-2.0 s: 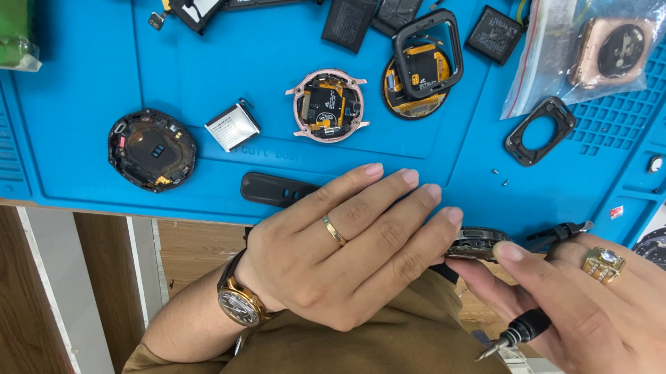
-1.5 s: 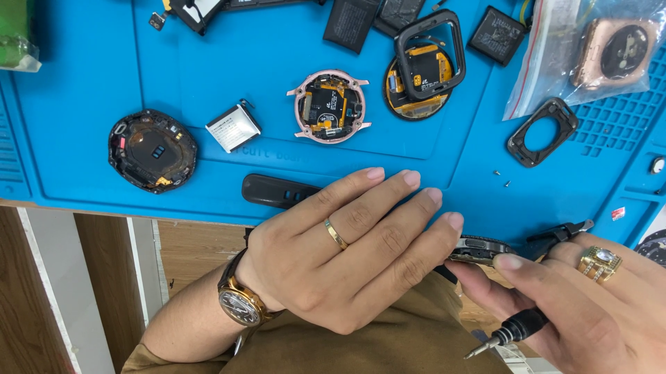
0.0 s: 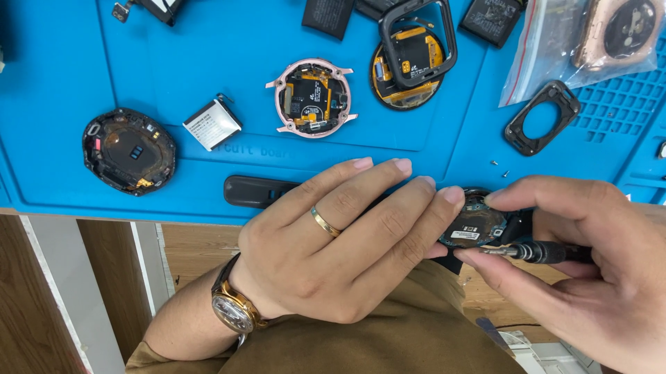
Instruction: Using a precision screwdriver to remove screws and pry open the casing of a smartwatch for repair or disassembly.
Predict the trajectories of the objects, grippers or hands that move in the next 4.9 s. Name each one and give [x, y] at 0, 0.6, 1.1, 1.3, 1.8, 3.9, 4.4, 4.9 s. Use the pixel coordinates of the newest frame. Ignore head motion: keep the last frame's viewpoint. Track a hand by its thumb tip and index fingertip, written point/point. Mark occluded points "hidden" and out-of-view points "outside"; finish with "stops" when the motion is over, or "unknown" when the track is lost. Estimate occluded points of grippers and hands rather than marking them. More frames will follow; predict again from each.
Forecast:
black smartwatch with rubber strap: [475, 213] [475, 208] [475, 207] [473, 205] [497, 224] [465, 214] [495, 215] [467, 222]
black precision screwdriver: [541, 252] [537, 241] [552, 247] [557, 245] [566, 249] hidden hidden [539, 276]
round watch circuit board module with white label: [473, 223] [479, 219] [478, 220] [477, 220] [503, 232] [454, 226] [484, 232] [492, 243]
left hand: [451, 251]/[456, 194] [434, 257]/[450, 223] [434, 248]/[438, 224] [431, 246]/[437, 223] [479, 259]/[501, 205] [454, 256]/[458, 205] [489, 250]/[480, 202] [499, 261]/[497, 217]
right hand: [470, 260]/[500, 185] [474, 260]/[505, 184] [476, 266]/[504, 195] [482, 266]/[503, 190] [483, 259]/[499, 187] unknown

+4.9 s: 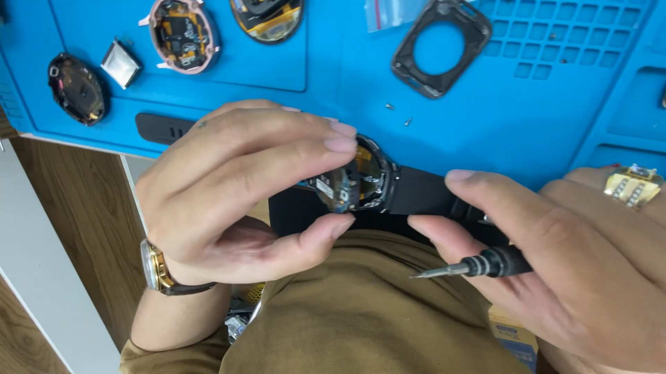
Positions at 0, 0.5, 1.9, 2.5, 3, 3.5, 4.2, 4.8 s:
black smartwatch with rubber strap: [369, 177] [273, 188] [321, 180] [326, 204] [230, 184] [324, 200] [313, 178] [308, 217]
black precision screwdriver: [487, 264] [583, 228] [443, 273] [398, 295] [490, 310] [423, 258] [407, 210] [406, 276]
round watch circuit board module with white label: [337, 187] [271, 191] [321, 186] [323, 218] [227, 193] [321, 211] [311, 187] [306, 224]
left hand: [355, 213]/[335, 155] [271, 205]/[265, 148] [170, 212]/[200, 194] [152, 259]/[242, 224] [139, 265]/[253, 200] [166, 259]/[257, 205] [209, 218]/[216, 231] [195, 196]/[236, 184]
right hand: [430, 246]/[461, 164] [477, 219]/[520, 166] [394, 240]/[432, 179] [370, 225]/[411, 260] [422, 277]/[467, 199] [365, 237]/[389, 186] [334, 209]/[386, 164] [347, 213]/[386, 231]

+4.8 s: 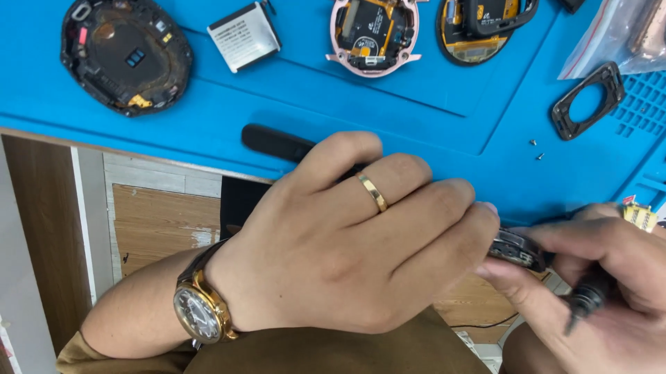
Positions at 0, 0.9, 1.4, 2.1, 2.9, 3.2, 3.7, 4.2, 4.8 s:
black smartwatch with rubber strap: [512, 247] [427, 288] [428, 297] [432, 289] [435, 306] [421, 296] [419, 299] [418, 303] [412, 289]
black precision screwdriver: [587, 294] [480, 299] [470, 281] [475, 293] [479, 322] [495, 316] [524, 343] [513, 334] [487, 298]
round watch circuit board module with white label: [510, 255] [429, 298] [431, 307] [429, 297] [434, 314] [422, 306] [422, 312] [417, 305] [411, 298]
left hand: [479, 238]/[491, 218] [420, 317]/[427, 290] [434, 346]/[429, 271] [411, 314]/[428, 269] [416, 317]/[428, 290] [419, 315]/[429, 282] [414, 312]/[418, 291] [396, 295]/[407, 287] [415, 316]/[395, 291]
right hand: [471, 235]/[526, 251] [444, 295]/[436, 291] [447, 289]/[427, 280] [447, 294]/[434, 280] [444, 310]/[433, 297] [450, 309]/[436, 283] [433, 311]/[444, 308] [432, 308]/[440, 306] [437, 290]/[439, 292]

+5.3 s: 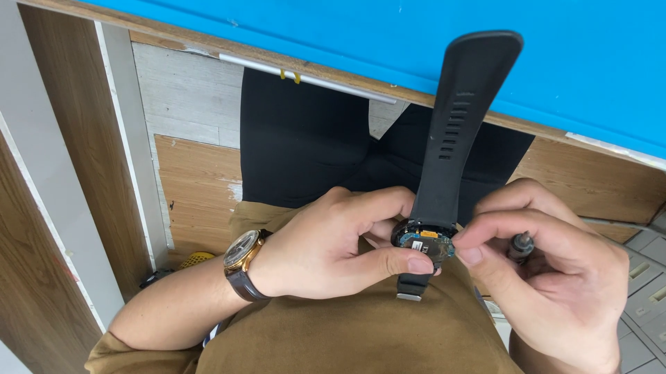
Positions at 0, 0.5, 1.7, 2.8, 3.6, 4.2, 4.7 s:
black smartwatch with rubber strap: [423, 237] [421, 237] [405, 232] [408, 258] [421, 282] [418, 277] [423, 276]
black precision screwdriver: [521, 246] [518, 243] [495, 261] [495, 266] [524, 287] [519, 255] [523, 251]
round watch circuit board module with white label: [428, 248] [428, 249] [415, 260] [408, 273] [429, 292] [440, 289] [444, 285]
left hand: [427, 268]/[404, 244] [423, 272]/[403, 244] [414, 245]/[424, 237] [373, 259]/[433, 240] [388, 319]/[431, 270] [377, 333]/[418, 262] [381, 328]/[424, 257]
right hand: [456, 240]/[461, 239] [456, 237]/[461, 242] [440, 241]/[439, 252] [441, 249]/[441, 259] [451, 262]/[461, 275] [452, 256]/[466, 258] [454, 253]/[467, 256]

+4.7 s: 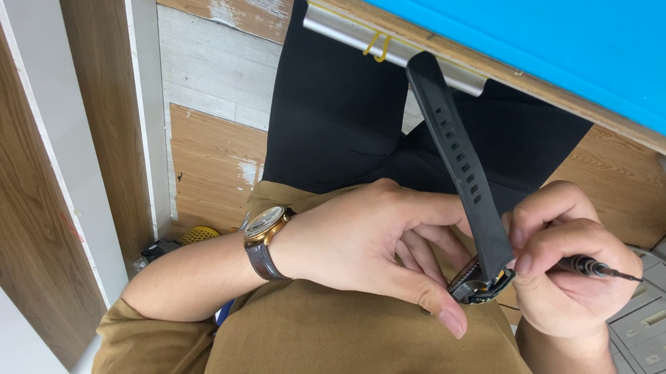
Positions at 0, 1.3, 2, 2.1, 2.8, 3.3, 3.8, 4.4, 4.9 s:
black smartwatch with rubber strap: [481, 280] [465, 229] [468, 223] [469, 223] [481, 229] [483, 225] [493, 254] [492, 272] [492, 277]
black precision screwdriver: [589, 266] [540, 264] [537, 253] [538, 253] [572, 259] [574, 244] [566, 264] [562, 260] [573, 267]
round watch circuit board module with white label: [493, 291] [478, 231] [485, 222] [486, 222] [506, 218] [514, 218] [512, 248] [518, 269] [522, 273]
left hand: [449, 330]/[490, 261] [478, 292]/[464, 206] [487, 271]/[455, 201] [487, 273]/[458, 200] [492, 284]/[480, 196] [490, 282]/[488, 192] [494, 258]/[511, 222] [505, 274]/[522, 237] [507, 286]/[504, 248]
right hand: [510, 259]/[521, 264] [480, 255]/[495, 210] [501, 232]/[489, 210] [501, 235]/[490, 210] [528, 234]/[521, 213] [533, 239]/[540, 205] [492, 264]/[532, 215] [491, 285]/[520, 223] [503, 291]/[528, 242]

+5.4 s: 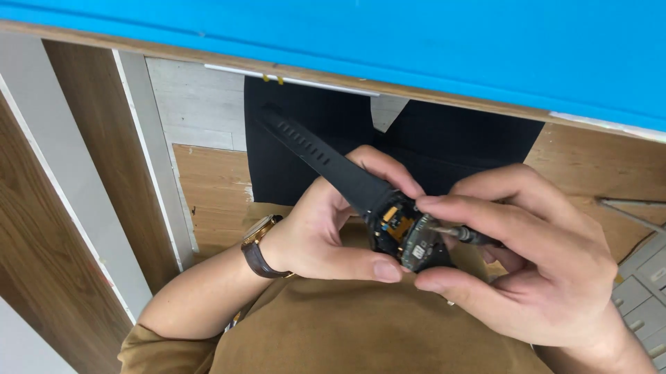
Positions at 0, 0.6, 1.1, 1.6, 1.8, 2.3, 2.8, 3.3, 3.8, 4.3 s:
black smartwatch with rubber strap: [393, 224] [403, 218] [433, 247] [419, 263] [419, 266] [418, 265] [412, 269] [415, 263] stops
black precision screwdriver: [466, 235] [488, 227] [503, 230] [508, 235] [511, 237] [517, 295] [522, 294] [526, 289] [498, 247] [481, 244]
round watch circuit board module with white label: [420, 243] [419, 238] [467, 247] [474, 253] [477, 255] [470, 286] [468, 287] [470, 283] [458, 262] [447, 266]
left hand: [396, 270]/[409, 190] [394, 255]/[428, 198] [431, 298]/[440, 208] [425, 315]/[426, 229] [422, 315]/[429, 235] [425, 282]/[430, 284] [413, 280]/[421, 293] [422, 277]/[421, 288] [424, 312]/[429, 232] [422, 309]/[435, 241]
right hand: [421, 271]/[431, 200] [461, 237]/[439, 204] [456, 281]/[468, 211] [473, 280]/[472, 219] [479, 282]/[473, 222] [461, 311]/[470, 268] [461, 316]/[472, 272] [461, 317]/[478, 268] [441, 307]/[466, 224] [435, 297]/[456, 229]

